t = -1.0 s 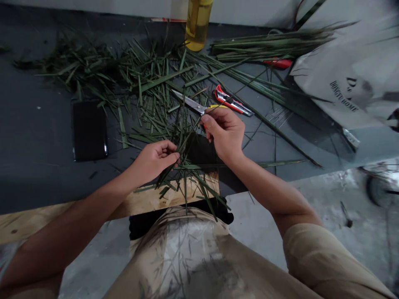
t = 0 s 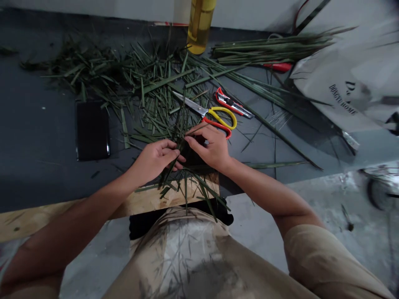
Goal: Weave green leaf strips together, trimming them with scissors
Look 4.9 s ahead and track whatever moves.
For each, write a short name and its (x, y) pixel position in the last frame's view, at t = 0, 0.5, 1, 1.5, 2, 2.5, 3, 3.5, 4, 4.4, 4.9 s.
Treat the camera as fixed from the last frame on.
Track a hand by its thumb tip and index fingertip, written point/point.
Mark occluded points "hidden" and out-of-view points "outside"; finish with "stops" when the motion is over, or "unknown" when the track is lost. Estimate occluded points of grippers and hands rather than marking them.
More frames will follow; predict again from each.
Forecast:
woven green leaf strips: (181, 146) (179, 147) (180, 150) (179, 143) (179, 146) (180, 148) (179, 150) (177, 149) (178, 144) (162, 153) (167, 150)
left hand: (187, 152)/(179, 151) (184, 144)/(180, 152) (187, 158)/(182, 151) (180, 150)/(175, 152) (186, 152)/(180, 152) (189, 157)/(180, 154) (192, 162)/(181, 155) (187, 158)/(184, 153) (182, 150)/(178, 151) (162, 129)/(158, 131) (163, 128)/(164, 128)
right hand: (186, 138)/(185, 140) (187, 144)/(179, 144) (187, 147)/(177, 147) (187, 141)/(180, 137) (181, 141)/(180, 139) (186, 143)/(180, 143) (189, 145)/(177, 145) (187, 147)/(176, 144) (192, 140)/(179, 134) (164, 172)/(175, 177) (165, 176)/(182, 184)

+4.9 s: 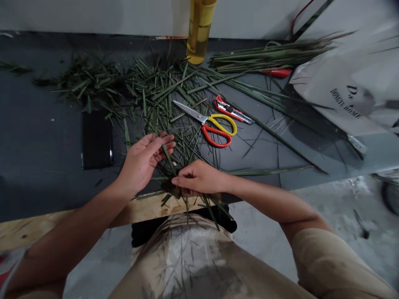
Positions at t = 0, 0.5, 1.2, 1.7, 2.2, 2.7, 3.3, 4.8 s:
left hand: (164, 138)/(165, 137) (164, 138)/(166, 136) (163, 138)/(159, 139) (165, 139)/(159, 141) (170, 142)/(160, 148) (171, 143)/(161, 148) (165, 139)/(160, 144) (166, 140)/(159, 144)
right hand: (166, 185)/(183, 192) (170, 188)/(188, 195) (174, 185)/(190, 194) (173, 186)/(192, 193) (169, 177)/(178, 176) (172, 174)/(186, 180) (175, 174)/(179, 176) (171, 175)/(177, 182)

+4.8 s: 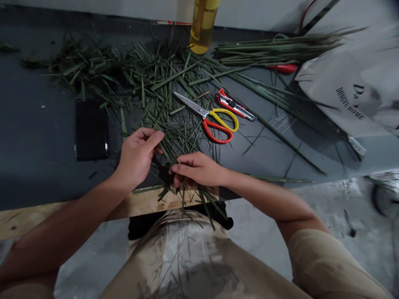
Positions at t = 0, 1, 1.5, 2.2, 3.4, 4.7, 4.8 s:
woven green leaf strips: (167, 154) (169, 145) (174, 163) (183, 156) (183, 145) (180, 141) (182, 142)
left hand: (165, 133)/(157, 137) (172, 147)/(162, 143) (179, 167)/(176, 160) (183, 166)/(180, 157) (176, 153)/(181, 145) (175, 149)/(174, 145) (179, 153)/(176, 148)
right hand: (169, 170)/(175, 177) (182, 155)/(176, 151) (183, 164)/(171, 161) (192, 151)/(190, 153) (188, 141)/(186, 139) (191, 138)/(191, 138) (184, 145)/(186, 145)

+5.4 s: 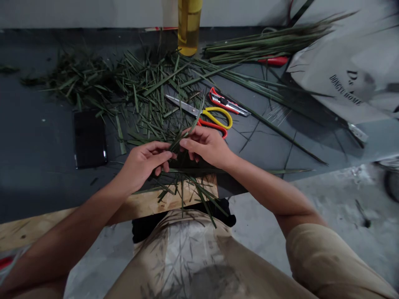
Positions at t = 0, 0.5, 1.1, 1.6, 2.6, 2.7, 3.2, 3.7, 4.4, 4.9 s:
woven green leaf strips: (176, 144) (176, 146) (176, 151) (174, 150) (174, 146) (175, 146) (176, 146) (175, 148) (174, 148) (164, 140)
left hand: (174, 153)/(173, 149) (174, 154)/(174, 152) (176, 162)/(176, 152) (175, 156)/(171, 155) (171, 154)/(171, 149) (173, 155)/(171, 149) (172, 155)/(171, 149) (170, 155)/(171, 150) (168, 153)/(172, 150) (160, 145)/(157, 137)
right hand: (176, 144)/(180, 142) (172, 154)/(178, 149) (172, 151)/(180, 148) (175, 151)/(180, 150) (177, 138)/(181, 139) (177, 138)/(182, 142) (177, 138)/(182, 143) (177, 141)/(178, 140) (181, 148)/(178, 131) (231, 97)/(237, 81)

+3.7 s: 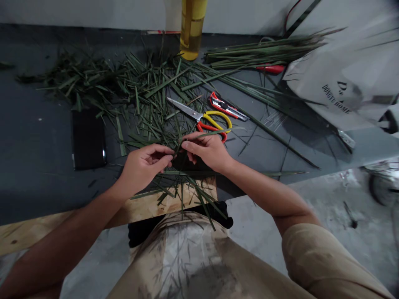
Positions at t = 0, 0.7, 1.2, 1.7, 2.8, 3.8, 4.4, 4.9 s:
woven green leaf strips: (177, 151) (176, 152) (166, 144) (167, 142) (173, 145) (175, 155) (168, 149) (173, 144)
left hand: (172, 158)/(173, 154) (169, 156)/(173, 153) (162, 148)/(158, 140) (166, 149)/(165, 144) (166, 149)/(164, 144) (173, 158)/(171, 152) (166, 150)/(162, 145) (166, 149)/(164, 145)
right hand: (180, 145)/(180, 143) (183, 152)/(180, 134) (232, 104)/(238, 89) (209, 125)/(231, 88) (184, 147)/(184, 147) (172, 167)/(176, 168) (175, 174)/(171, 178) (185, 144)/(182, 141)

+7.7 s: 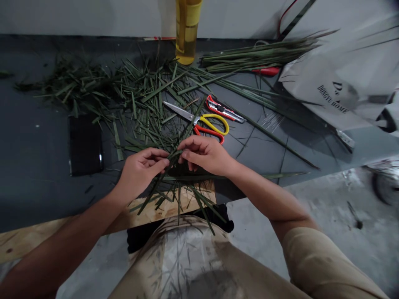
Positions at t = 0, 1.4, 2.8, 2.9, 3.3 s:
right hand: (181, 157)/(178, 151) (187, 150)/(181, 149) (179, 152)/(178, 146) (181, 150)/(177, 147) (183, 148)/(178, 143)

